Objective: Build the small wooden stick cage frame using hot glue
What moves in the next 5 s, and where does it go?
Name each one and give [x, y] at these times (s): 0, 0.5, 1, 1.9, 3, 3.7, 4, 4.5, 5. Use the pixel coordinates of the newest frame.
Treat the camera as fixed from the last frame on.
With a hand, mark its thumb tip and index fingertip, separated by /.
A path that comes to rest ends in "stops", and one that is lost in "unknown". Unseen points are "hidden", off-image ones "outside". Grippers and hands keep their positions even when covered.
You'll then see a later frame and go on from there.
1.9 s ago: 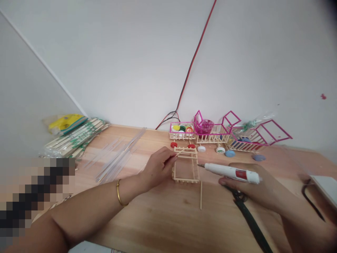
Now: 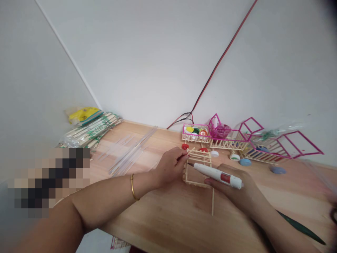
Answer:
white hot glue gun: [217, 176] [239, 173] [246, 187] [268, 191] stops
short wooden stick: [190, 152] [190, 151] [201, 163] [201, 166] [197, 164] [200, 164] stops
left hand: [188, 156]/[189, 160] [188, 155]/[191, 157] [195, 164]/[198, 163] [199, 174]/[205, 167] [184, 152]/[186, 152] [188, 158]/[188, 158] stops
right hand: [207, 178]/[218, 183] [223, 177]/[236, 181] [249, 192]/[243, 182] [206, 176]/[203, 177] [202, 165]/[202, 167] [222, 167]/[219, 171] [221, 171]/[220, 177] [213, 173]/[211, 173] [214, 172]/[212, 174]

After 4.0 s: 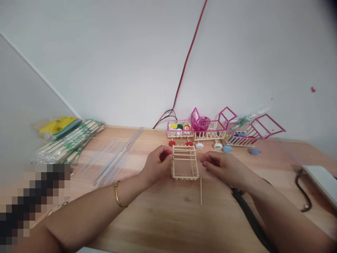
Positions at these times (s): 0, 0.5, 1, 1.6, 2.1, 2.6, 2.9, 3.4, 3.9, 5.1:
white hot glue gun: [240, 174] [240, 174] [240, 174] [240, 174] [240, 174] [240, 174] [240, 174] [240, 174] [225, 175] [200, 169]
short wooden stick: [201, 191] [201, 191] [201, 191] [201, 191] [202, 199] [185, 163] [183, 163] [186, 162] [181, 158] [174, 144]
left hand: [173, 156]/[171, 157] [174, 157]/[172, 158] [173, 155]/[172, 158] [173, 152]/[170, 156] [173, 154]/[172, 158] [170, 151]/[172, 151] [176, 161]/[180, 157] [179, 163]/[180, 163] [177, 160]/[179, 160] [171, 152]/[174, 151]
right hand: [204, 163]/[204, 168] [197, 166]/[195, 166] [197, 164]/[196, 167] [213, 172]/[212, 176] [214, 192]/[211, 196] [196, 167]/[196, 170] [192, 166]/[190, 168] [228, 161]/[225, 161] [235, 179]/[222, 166] [195, 179]/[194, 176]

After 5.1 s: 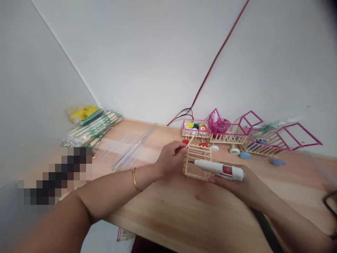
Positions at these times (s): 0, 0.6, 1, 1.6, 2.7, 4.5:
white hot glue gun: [219, 169] [217, 168] [218, 168] [221, 169] [265, 178] [276, 169]
right hand: [210, 178]/[209, 176] [209, 178]/[207, 175] [209, 177]/[209, 177] [210, 177]/[212, 179] [239, 183]/[243, 185] [243, 175]/[252, 175]

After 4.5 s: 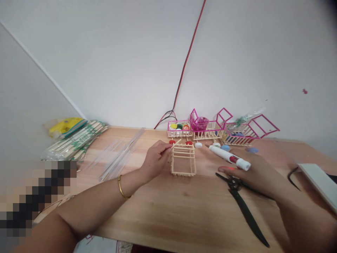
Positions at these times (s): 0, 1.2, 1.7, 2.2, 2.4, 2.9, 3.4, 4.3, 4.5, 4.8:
white hot glue gun: [230, 157] [226, 164] [218, 171] [224, 179] stops
short wooden stick: [175, 143] [185, 162] [183, 162] [183, 162] [183, 162] [179, 162] [179, 161] [184, 161] stops
left hand: [171, 149]/[175, 148] [179, 162]/[179, 166] [169, 152]/[171, 153] [174, 154]/[170, 155] [174, 156]/[170, 156] [170, 159]/[169, 158] [171, 159]/[170, 157] [183, 181]/[175, 137] [181, 182]/[176, 138] [182, 183]/[181, 141]
right hand: [220, 167]/[228, 166] [222, 173]/[219, 166] [227, 177]/[215, 165] [219, 162]/[215, 159] [199, 162]/[196, 163] [181, 161]/[181, 164] [181, 160]/[181, 164] [198, 169]/[198, 139] [195, 177]/[194, 142] [194, 173]/[195, 141]

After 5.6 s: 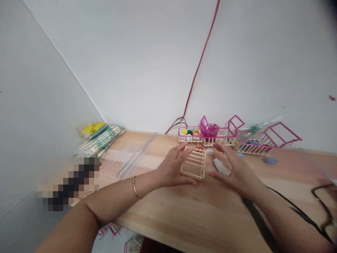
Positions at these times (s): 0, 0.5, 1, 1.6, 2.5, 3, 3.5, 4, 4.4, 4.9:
long wooden stick: hidden hidden [144, 143] [146, 145] [195, 170] [195, 165] [178, 160] stops
left hand: [195, 185]/[193, 149] [172, 142]/[171, 141] [136, 149]/[137, 150] [143, 147]/[141, 147] [194, 172]/[195, 174] [186, 167]/[184, 167] [181, 161]/[179, 161] [185, 162]/[182, 164] [185, 166]/[188, 165] [184, 166]/[187, 166]
right hand: [209, 169]/[215, 143] [227, 156]/[225, 152] [226, 156]/[224, 151] [225, 158]/[223, 154] [211, 176]/[206, 166] [225, 164]/[221, 164] [215, 171]/[216, 176] [216, 167]/[214, 170] [211, 172]/[210, 175] [209, 173]/[209, 177]

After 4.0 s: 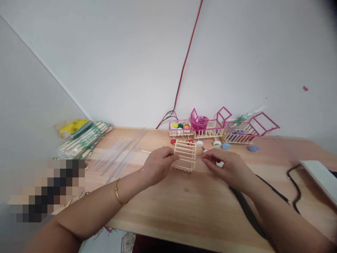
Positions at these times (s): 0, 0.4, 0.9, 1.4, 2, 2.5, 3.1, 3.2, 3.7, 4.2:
long wooden stick: [168, 156] [170, 156] [170, 157] [170, 157] [170, 157] [170, 157] [175, 149] stops
left hand: [176, 156]/[174, 159] [175, 160]/[179, 159] [175, 161]/[178, 160] [173, 158]/[178, 152] [173, 158]/[178, 153] [174, 157]/[178, 154] [170, 156]/[175, 150] [169, 154]/[171, 146] [166, 151]/[166, 144] [167, 152]/[168, 146]
right hand: [206, 158]/[204, 161] [201, 164]/[200, 167] [199, 165]/[199, 169] [199, 165]/[199, 169] [198, 166]/[199, 169] [198, 166]/[199, 170] [224, 151]/[226, 155] [234, 154]/[240, 160] [240, 169]/[248, 177] [238, 201]/[240, 180]

